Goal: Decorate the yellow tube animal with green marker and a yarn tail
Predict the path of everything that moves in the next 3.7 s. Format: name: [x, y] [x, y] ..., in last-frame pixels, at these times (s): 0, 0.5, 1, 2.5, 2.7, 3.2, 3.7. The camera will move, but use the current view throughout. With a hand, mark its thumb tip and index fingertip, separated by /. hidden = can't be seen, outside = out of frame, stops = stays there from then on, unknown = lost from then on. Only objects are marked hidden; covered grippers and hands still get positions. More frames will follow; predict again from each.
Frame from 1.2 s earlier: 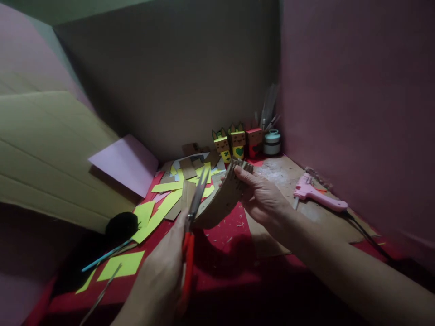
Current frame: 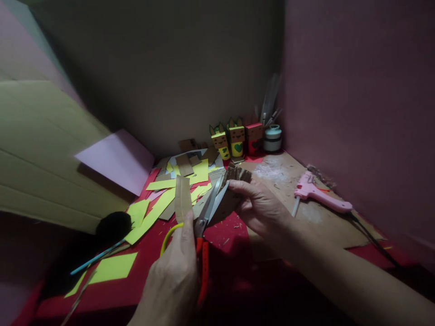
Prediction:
left hand: [182, 246]/[194, 211] [183, 250]/[193, 214] [183, 255]/[194, 219] [180, 251]/[188, 216] [180, 250]/[192, 214] [175, 247]/[191, 214] [176, 247]/[192, 213]

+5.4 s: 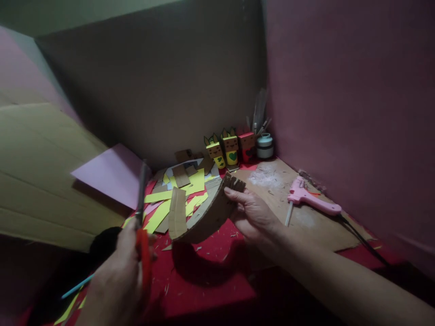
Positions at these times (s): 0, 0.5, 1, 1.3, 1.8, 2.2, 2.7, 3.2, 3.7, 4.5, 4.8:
scissors with red and yellow handles: [141, 226] [156, 238] [168, 207] stops
long brown cardboard strip: [209, 217] [214, 194] [206, 190] [168, 189] [206, 193] [216, 201] [214, 202] [215, 202] [224, 182] [229, 177] [229, 177]
left hand: [156, 241]/[150, 213] [152, 246]/[149, 239] unknown
right hand: [223, 188]/[224, 182] [247, 167]/[248, 162] [256, 161]/[260, 156] [244, 161]/[239, 171] [230, 162]/[225, 162] [264, 140]/[254, 143] [266, 143]/[265, 142] [279, 142]/[270, 141] [235, 173]/[232, 172] [235, 176]/[233, 175] [225, 187]/[220, 187]

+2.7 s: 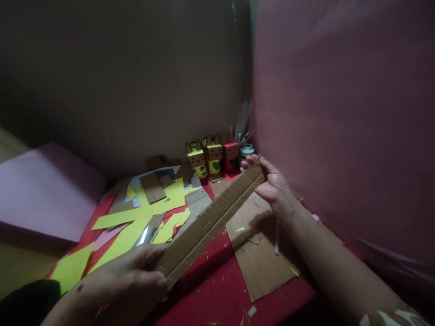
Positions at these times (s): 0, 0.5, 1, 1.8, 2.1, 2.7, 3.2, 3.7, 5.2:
long brown cardboard strip: [207, 225] [207, 223] [218, 198] [224, 194] [224, 193] [220, 199] [219, 197] [219, 199] [232, 188]
left hand: [168, 280]/[181, 271] [164, 282]/[172, 270] [165, 227]/[175, 238] [176, 269]/[184, 256] [180, 242]/[180, 261] [187, 281]/[199, 232] [191, 289]/[201, 264] [185, 284]/[188, 269] [183, 270]/[181, 267]
right hand: [258, 156]/[259, 156] [269, 156]/[262, 155] [227, 188]/[225, 186] [227, 190]/[226, 190] [217, 203]/[212, 204] [217, 198]/[215, 203] [214, 201]/[210, 208] [235, 175]/[232, 182] [232, 181]/[229, 180]

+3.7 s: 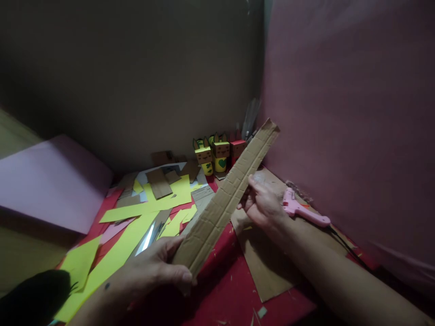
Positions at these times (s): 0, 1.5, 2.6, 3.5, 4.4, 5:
scissors with red and yellow handles: [142, 247] [142, 247] hidden [165, 243] [190, 246] [188, 243]
long brown cardboard strip: [228, 197] [241, 186] [215, 225] [226, 204] [229, 198] [229, 200]
left hand: [194, 282]/[196, 267] [191, 268]/[188, 265] unknown
right hand: [243, 173]/[241, 180] [242, 179]/[238, 178] [227, 194]/[224, 195] [229, 191]/[231, 195] [225, 197]/[221, 199] [226, 195]/[223, 198]

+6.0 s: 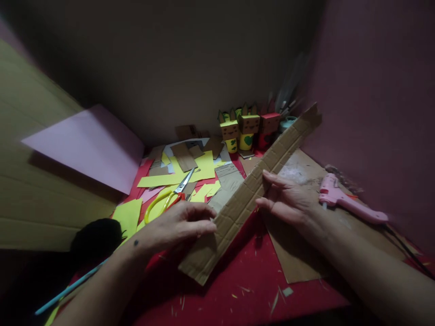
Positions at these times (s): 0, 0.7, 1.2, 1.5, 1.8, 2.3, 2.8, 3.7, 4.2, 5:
long brown cardboard strip: [251, 191] [258, 165] [249, 162] [233, 168] [232, 182] [224, 187] [183, 166] [204, 195] [216, 197] [214, 197]
left hand: [219, 224]/[218, 226] [231, 238]/[235, 231] [238, 241]/[245, 235] [247, 247]/[245, 254] [239, 237]/[237, 248] [224, 217]/[223, 229] [205, 195]/[206, 203] [218, 230]/[222, 227] [217, 244]/[220, 241] [212, 248]/[218, 241]
right hand: [260, 174]/[259, 171] [242, 201]/[234, 204] [243, 198]/[233, 194] [242, 201]/[231, 195] [239, 203]/[229, 199] [235, 213]/[222, 209] [237, 216]/[223, 197] [238, 228]/[229, 233] [239, 239]/[227, 242] [234, 237]/[229, 242]

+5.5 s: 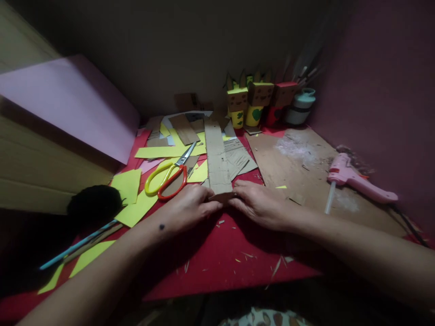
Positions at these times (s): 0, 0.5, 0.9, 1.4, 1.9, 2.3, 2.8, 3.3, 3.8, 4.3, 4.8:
long brown cardboard strip: [217, 162] [219, 156] [219, 157] [221, 157] [219, 159] [221, 158] [222, 156] [221, 154] [221, 153] [222, 155] [222, 142]
left hand: [222, 206]/[214, 216] [224, 193]/[208, 207] [225, 194]/[204, 201] [218, 202]/[211, 204] [216, 200]/[212, 206] [218, 194]/[207, 207] [220, 203]/[229, 192] [212, 201]/[227, 183] [219, 182]/[218, 185] [211, 187]/[220, 185] [220, 187]/[219, 183]
right hand: [230, 200]/[231, 207] [229, 192]/[238, 200] [229, 191]/[226, 196] [232, 196]/[227, 184] [232, 198]/[237, 194] [232, 196]/[226, 176] [231, 195]/[223, 202] [232, 194]/[222, 195] [235, 182]/[230, 185] [238, 179]/[237, 178] [232, 194]/[220, 175]

